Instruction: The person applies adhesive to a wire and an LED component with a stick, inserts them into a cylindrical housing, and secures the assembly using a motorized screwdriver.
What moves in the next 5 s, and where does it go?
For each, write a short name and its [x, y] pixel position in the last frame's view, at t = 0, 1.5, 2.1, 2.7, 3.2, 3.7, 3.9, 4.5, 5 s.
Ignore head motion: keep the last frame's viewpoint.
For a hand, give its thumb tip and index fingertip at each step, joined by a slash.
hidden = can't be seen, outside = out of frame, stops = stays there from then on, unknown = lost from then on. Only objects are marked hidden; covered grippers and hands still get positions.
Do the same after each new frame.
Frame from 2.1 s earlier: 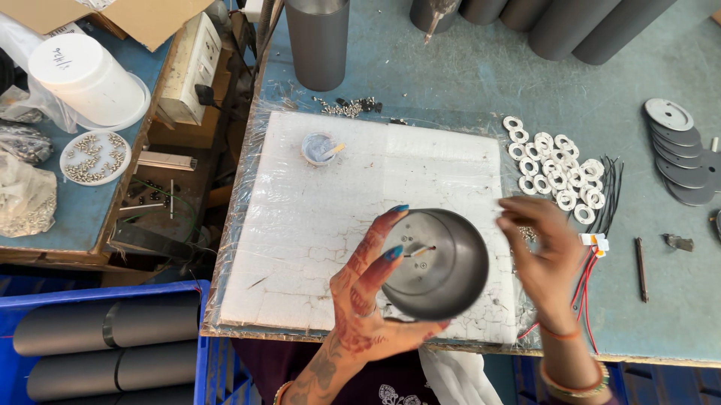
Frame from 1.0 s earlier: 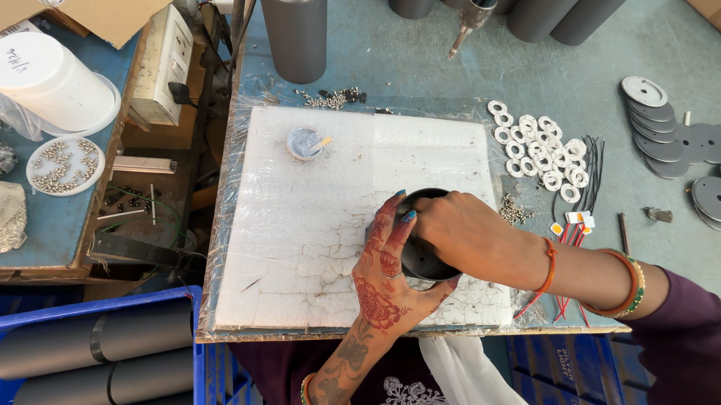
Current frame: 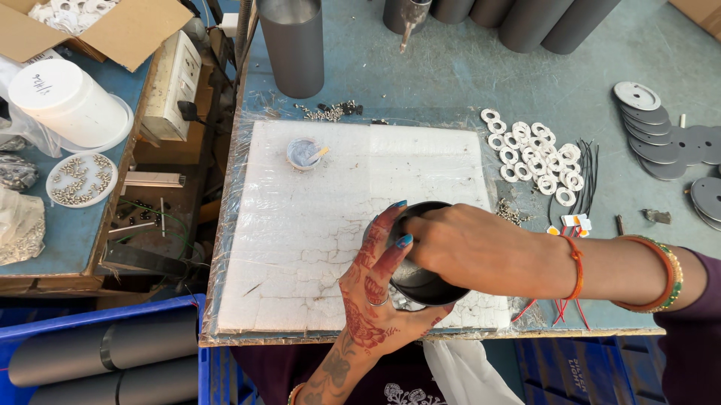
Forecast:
dark grey cylindrical housing: [426, 253] [416, 238] [418, 237] [419, 238] [419, 241] [402, 224] [400, 225] [400, 231] [401, 231]
left hand: [452, 298]/[412, 237] [439, 279]/[413, 221] [440, 279]/[413, 218] [441, 280]/[423, 225] [440, 282]/[420, 225] [428, 264]/[366, 195] [422, 262]/[365, 198] [420, 269]/[369, 205] [420, 269]/[372, 203]
right hand: [436, 261]/[431, 254] [412, 253]/[406, 240] [437, 245]/[430, 239] [428, 253]/[416, 240] [416, 245]/[412, 240] [424, 224]/[413, 222] [420, 223]/[410, 223] [409, 237]/[411, 232] [411, 232]/[411, 229]

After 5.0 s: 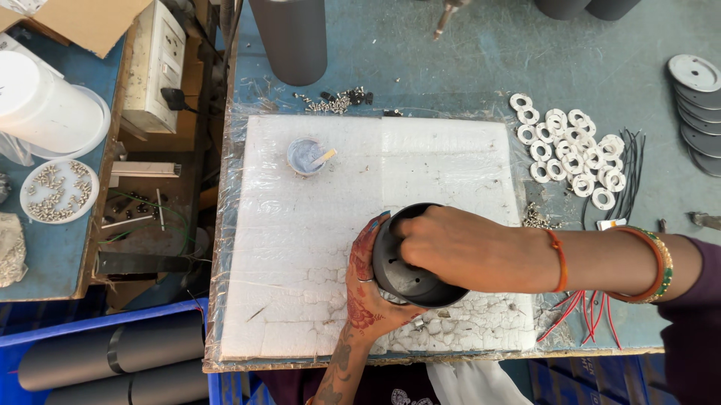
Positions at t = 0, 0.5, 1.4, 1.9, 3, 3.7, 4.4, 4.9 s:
dark grey cylindrical housing: [419, 255] [417, 254] [417, 255] [410, 256] [399, 250] [405, 250] [407, 250] [416, 254]
white plastic holder ring: hidden hidden hidden hidden [546, 131] [479, 189] [473, 199] [485, 196]
left hand: [440, 298]/[385, 223] [439, 298]/[383, 223] [437, 299]/[384, 222] [429, 295]/[370, 226] [420, 288]/[357, 225] [422, 290]/[362, 223] [423, 290]/[367, 223] [429, 292]/[372, 223]
right hand: [432, 262]/[432, 259] [443, 259]/[433, 255] [425, 258]/[429, 254] [554, 135]/[542, 126] [528, 146]/[532, 127] [482, 178]/[473, 173] [466, 210]/[467, 189] [487, 220]/[480, 180]

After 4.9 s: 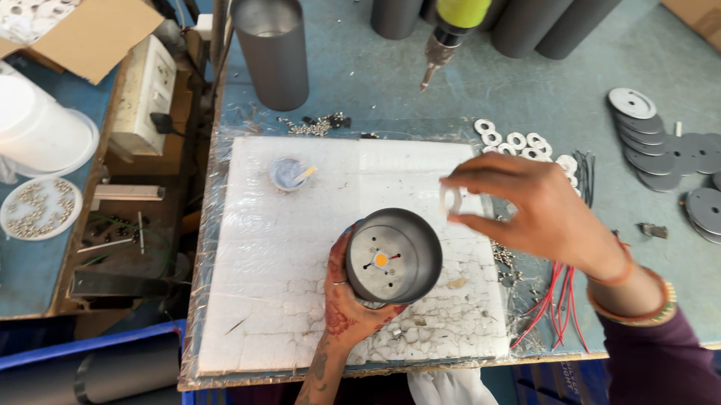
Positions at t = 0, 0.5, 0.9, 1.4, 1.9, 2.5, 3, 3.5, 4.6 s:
yellow LED chip with wires: [381, 260] [381, 260] [382, 259] [382, 259] [382, 259] [386, 260] [390, 254] [390, 261] [398, 255]
white plastic holder ring: [451, 200] [374, 263] [372, 263] [381, 257] [383, 261] [385, 263] [389, 259] [390, 265] [395, 261]
left hand: [408, 297]/[353, 233] [408, 297]/[355, 231] [408, 298]/[355, 229] [407, 313]/[345, 245] [368, 301]/[363, 297] [345, 244]/[354, 245] [357, 233]/[362, 249] [377, 265]/[386, 284] [385, 299]/[378, 308]
right hand: [454, 222]/[446, 187] [404, 259]/[393, 258] [403, 259]/[386, 254] [414, 274]/[407, 241] [429, 310]/[410, 273] [439, 300]/[428, 272] [444, 294]/[434, 272] [446, 297]/[443, 274] [453, 289]/[447, 273]

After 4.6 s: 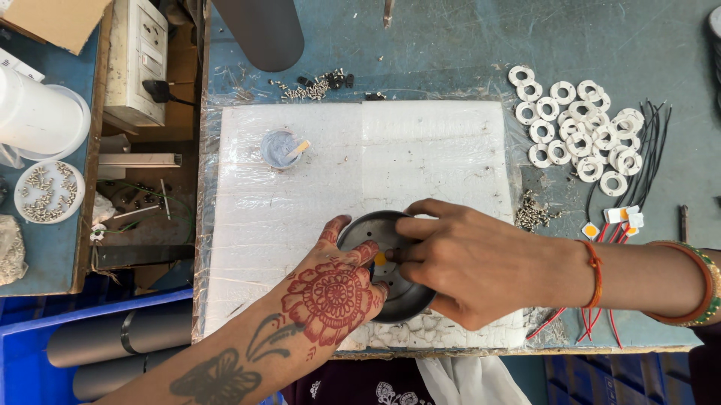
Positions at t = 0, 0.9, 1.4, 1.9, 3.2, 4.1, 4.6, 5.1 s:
dark grey cylindrical housing: [385, 267] [374, 260] [373, 257] [378, 259] [382, 258] [374, 262] [382, 255] [382, 254]
white plastic holder ring: [382, 259] [361, 265] hidden hidden [385, 227] [435, 206] stops
left hand: [367, 303]/[360, 311] [385, 312]/[334, 219] [377, 301]/[343, 219] [377, 301]/[346, 221] [379, 299]/[345, 221] stops
right hand: [440, 300]/[435, 280] [395, 259]/[377, 254] [387, 260]/[381, 258] [389, 267]/[386, 261] [416, 244]/[405, 217] [386, 270]/[383, 267] [384, 271]/[387, 262] [389, 266]/[391, 259]

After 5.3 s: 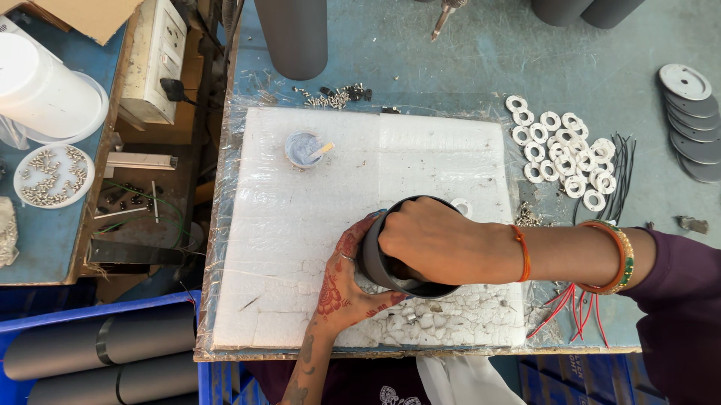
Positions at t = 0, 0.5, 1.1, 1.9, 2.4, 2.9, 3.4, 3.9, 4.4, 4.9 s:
white plastic holder ring: [462, 207] [462, 207] [462, 207] [475, 214] [441, 247] [418, 242] [399, 254] stops
right hand: [419, 257]/[420, 250] [448, 245]/[430, 241] [481, 188]/[471, 177] [466, 220]/[468, 202] [458, 268]/[438, 229] [431, 262]/[405, 232] [432, 253]/[413, 246] [422, 264]/[406, 246] [431, 254]/[404, 245] [430, 253]/[403, 244]

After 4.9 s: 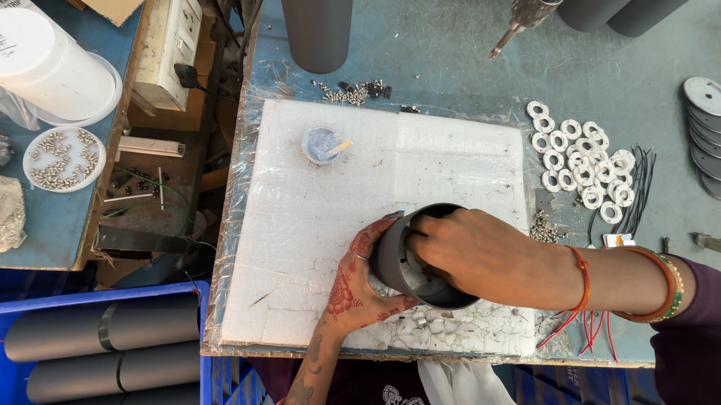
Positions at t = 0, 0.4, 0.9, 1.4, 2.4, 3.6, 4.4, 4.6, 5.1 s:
dark grey cylindrical housing: [426, 256] [433, 253] [424, 255] [423, 254] [439, 253] [442, 256] stops
left hand: [422, 300]/[396, 219] [428, 309]/[392, 217] [421, 306]/[385, 219] [410, 297]/[385, 221] [421, 323]/[384, 236] [403, 292]/[403, 301] [414, 244]/[402, 217] [424, 255]/[406, 219] [419, 292]/[428, 264]
right hand: [454, 260]/[426, 250] [472, 271]/[462, 245] [450, 271]/[435, 252] [451, 255]/[423, 247] [497, 317]/[484, 268] [486, 302]/[469, 275] [489, 296]/[489, 284] [492, 295]/[485, 283] [490, 306]/[473, 282]

